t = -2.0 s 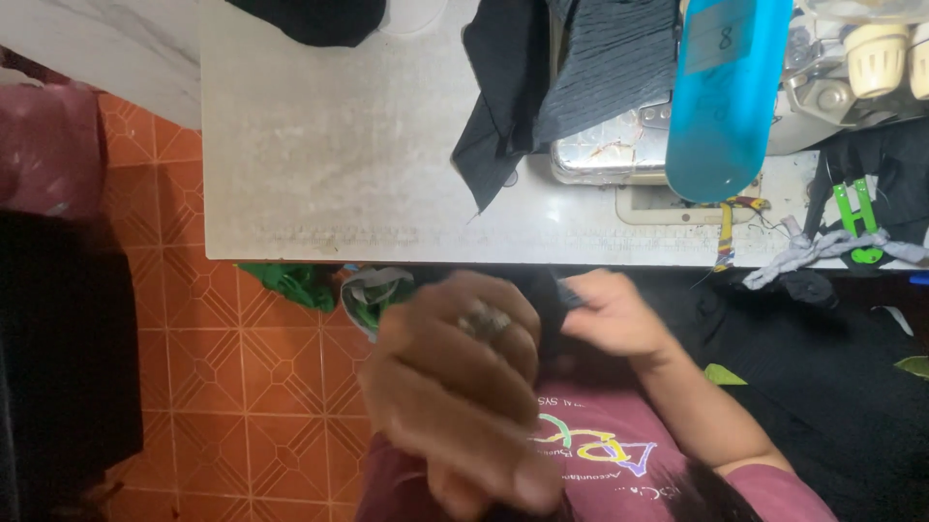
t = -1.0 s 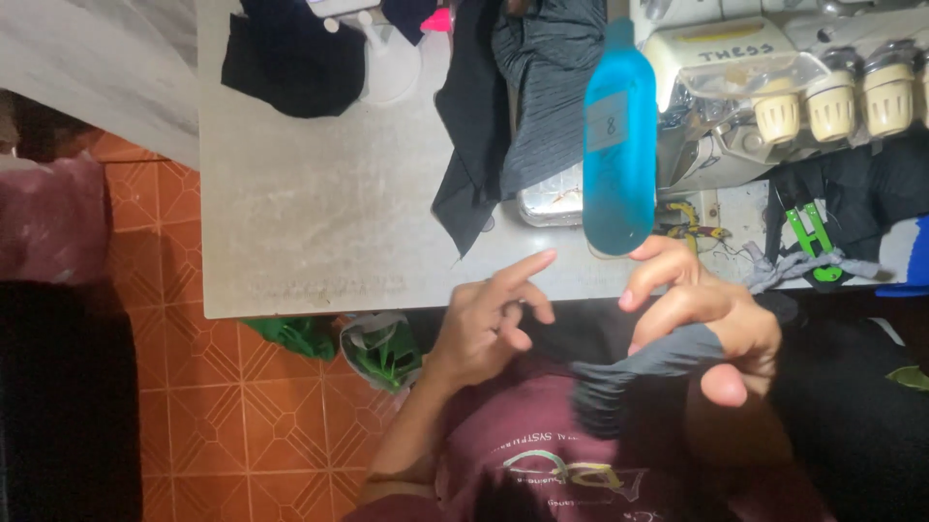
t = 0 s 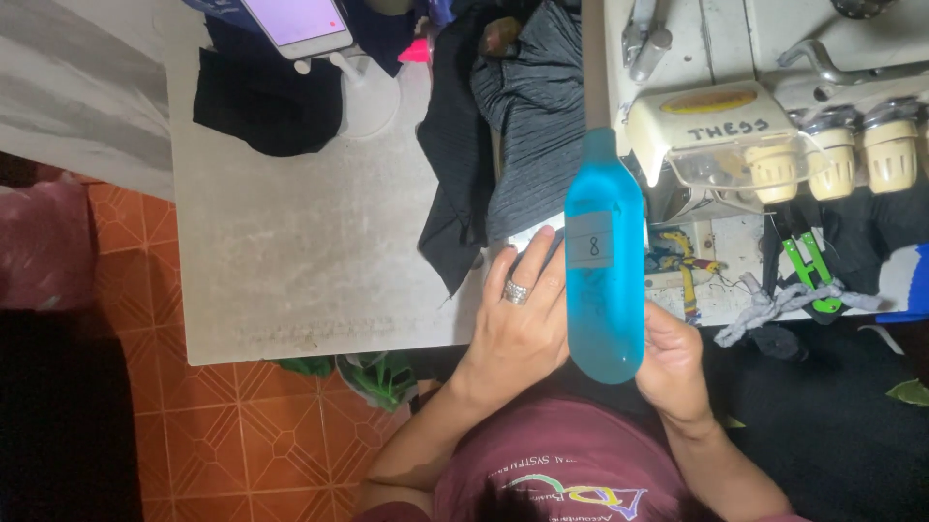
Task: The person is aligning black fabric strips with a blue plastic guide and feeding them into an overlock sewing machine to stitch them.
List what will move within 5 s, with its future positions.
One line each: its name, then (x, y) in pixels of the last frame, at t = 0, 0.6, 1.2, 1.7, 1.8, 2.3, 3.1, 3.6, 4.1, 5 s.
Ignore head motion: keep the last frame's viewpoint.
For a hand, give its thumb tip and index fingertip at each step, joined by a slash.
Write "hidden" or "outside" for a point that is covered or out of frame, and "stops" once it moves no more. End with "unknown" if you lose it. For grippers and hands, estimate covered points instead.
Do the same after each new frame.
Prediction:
dark grey ribbed fabric strip: (581, 370) (567, 359) (565, 358) (624, 284) (629, 276) (626, 255) (628, 269) (632, 277) (635, 284) (591, 367)
left hand: (567, 300)/(582, 274) (538, 315)/(568, 317) (586, 280)/(583, 277) (578, 227)/(558, 239) (571, 215)/(560, 225) (534, 182)/(560, 162) (582, 241)/(589, 215) (566, 231)/(579, 213) (601, 251)/(589, 218) (600, 264)/(578, 263)
right hand: (619, 335)/(607, 311) (623, 325)/(615, 309) (578, 401)/(568, 348) (592, 293)/(588, 289) (602, 289)/(587, 286) (617, 283)/(597, 273) (618, 308)/(595, 301) (618, 320)/(637, 267) (605, 337)/(606, 299) (605, 340)/(612, 299)

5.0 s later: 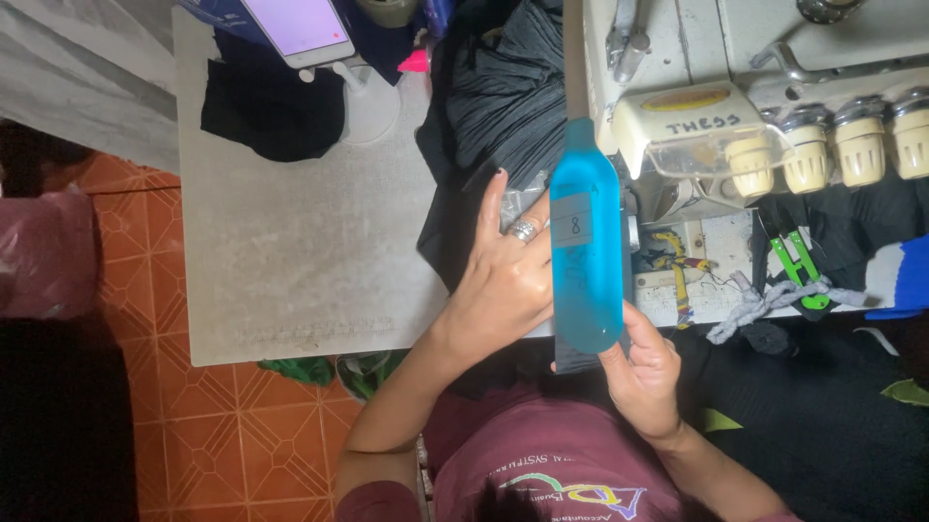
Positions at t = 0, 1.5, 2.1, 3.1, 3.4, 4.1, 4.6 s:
dark grey ribbed fabric strip: (584, 358) (618, 251) (618, 229) (544, 161) (555, 151) (518, 197) (492, 230)
gathered dark grey fabric strip: (511, 90) (511, 90) (511, 90) (500, 45) (487, 27) (478, 10) (478, 10)
long black sewn fabric strip: (447, 196) (447, 196) (447, 196) (437, 154) (431, 145) (448, 168) (448, 168)
left hand: (589, 255)/(569, 256) (577, 277)/(566, 280) (587, 264)/(579, 254) (548, 168)/(550, 113) (558, 84)/(530, 46) (488, 208)/(475, 205) (607, 291)/(606, 247)
right hand: (598, 334)/(604, 294) (586, 317)/(600, 268) (576, 309)/(609, 246) (567, 296)/(598, 229) (555, 307)/(576, 246) (590, 347)/(578, 361) (638, 283)/(636, 255)

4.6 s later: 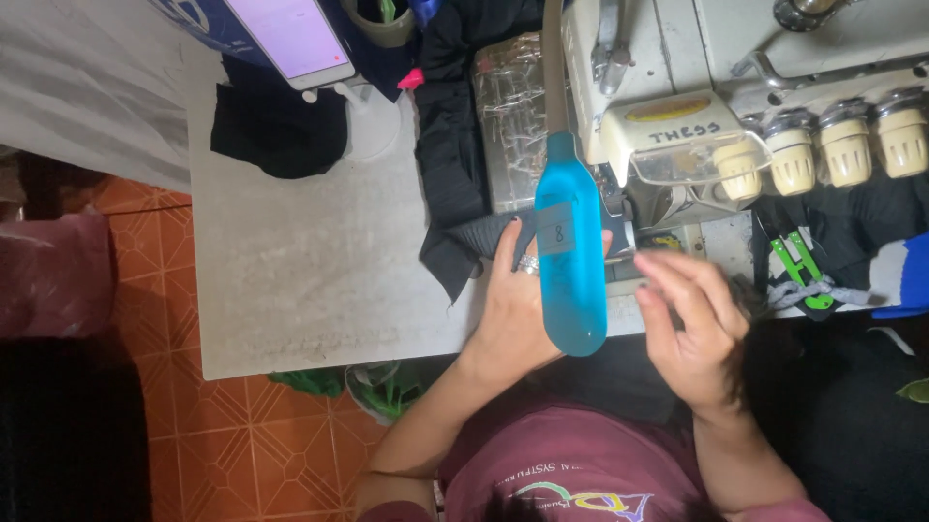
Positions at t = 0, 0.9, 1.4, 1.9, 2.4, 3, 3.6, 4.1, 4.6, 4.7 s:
dark grey ribbed fabric strip: (491, 236) (517, 174) (614, 280) (612, 332) (584, 385) (582, 380) (579, 380) stops
left hand: (604, 293)/(602, 250) (514, 221)/(501, 157) (561, 441)/(569, 391) (603, 268)/(586, 223) (519, 214)/(546, 148) (600, 286)/(584, 272) (586, 284)/(578, 283) stops
right hand: (634, 284)/(631, 257) (625, 295)/(617, 268) (600, 317)/(582, 285) (583, 435)/(564, 434) (566, 462)/(544, 455) (559, 448)/(541, 450) (557, 450)/(537, 436) (555, 447)/(537, 440) (568, 426)/(604, 442) (571, 422)/(608, 439)

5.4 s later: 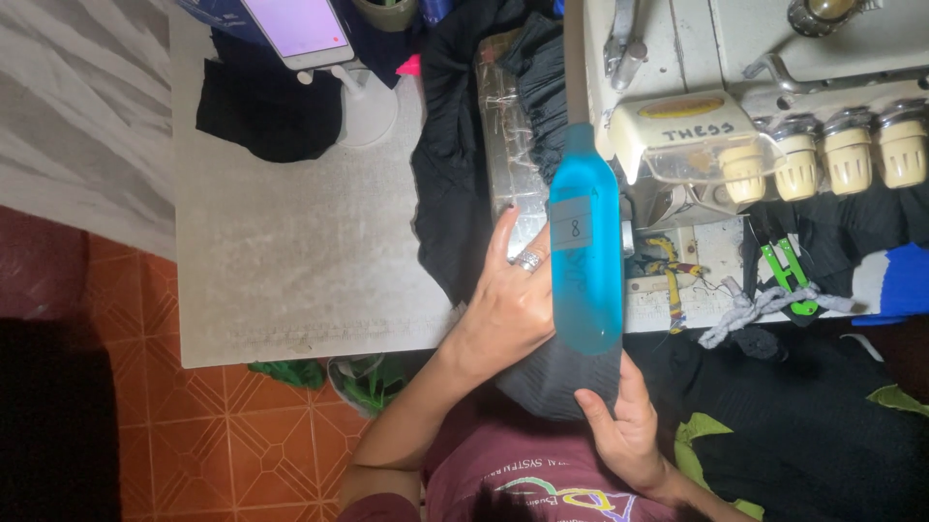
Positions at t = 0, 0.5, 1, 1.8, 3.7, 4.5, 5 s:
dark grey ribbed fabric strip: (566, 374) (575, 370) (538, 184) (544, 155) (498, 207) stops
long black sewn fabric strip: (450, 181) (450, 181) (450, 181) (450, 181) (340, 251) (240, 343) outside
green thread snips: (787, 267) (787, 267) (787, 267) (787, 267) hidden (710, 316) (623, 337)
left hand: (592, 283)/(581, 271) (596, 288)/(587, 276) (578, 269)/(575, 271) (558, 196)/(561, 121) (131, 249)/(90, 225) (244, 308)/(250, 287) (156, 435)/(195, 376)
right hand: (583, 395)/(611, 343) (586, 387)/(625, 332) (583, 330)/(611, 275) (570, 298)/(605, 233) unknown

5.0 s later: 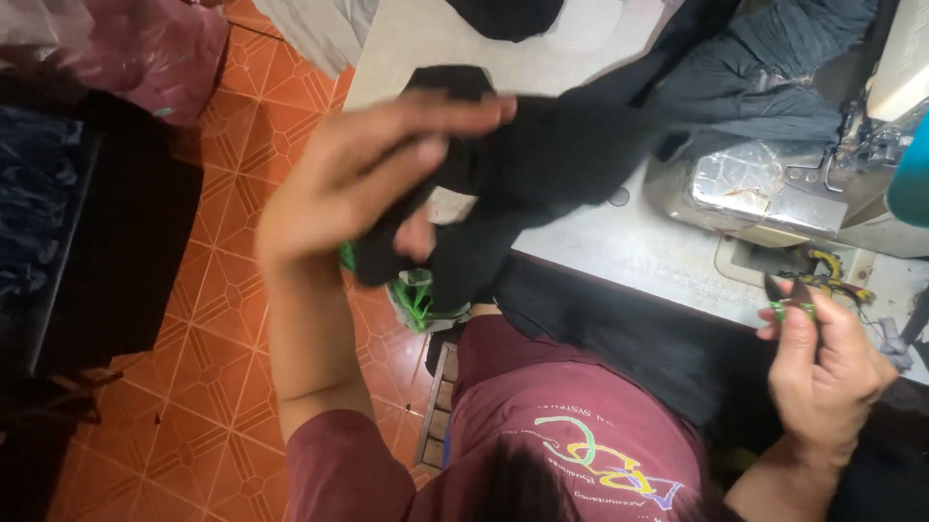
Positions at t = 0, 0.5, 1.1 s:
long black sewn fabric strip: (530, 162) (562, 183) (544, 202)
green thread snips: (791, 307) (677, 305) (584, 274)
left hand: (442, 157)/(489, 124) (532, 189)/(563, 145) (537, 258)/(562, 180)
right hand: (797, 302)/(793, 283) (650, 304)/(682, 261) (575, 278)/(585, 246)

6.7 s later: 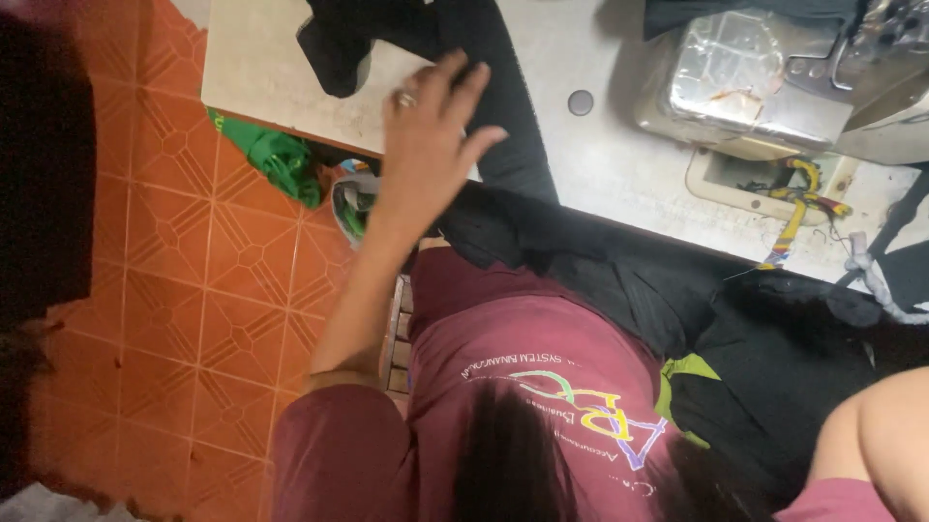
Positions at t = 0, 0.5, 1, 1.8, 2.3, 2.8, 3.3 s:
long black sewn fabric strip: (486, 94) (504, 104) (499, 27) (564, 12) stops
green thread snips: hidden hidden hidden hidden outside outside (720, 267)
dark grey fabric strip: hidden hidden hidden hidden (493, 259) (691, 214) (712, 227)
left hand: (507, 126)/(487, 74) (622, 267)/(637, 246) (448, 30)/outside (440, 249)/(442, 237) (446, 273)/(448, 273) (692, 289)/(770, 220) (711, 292)/(768, 217)

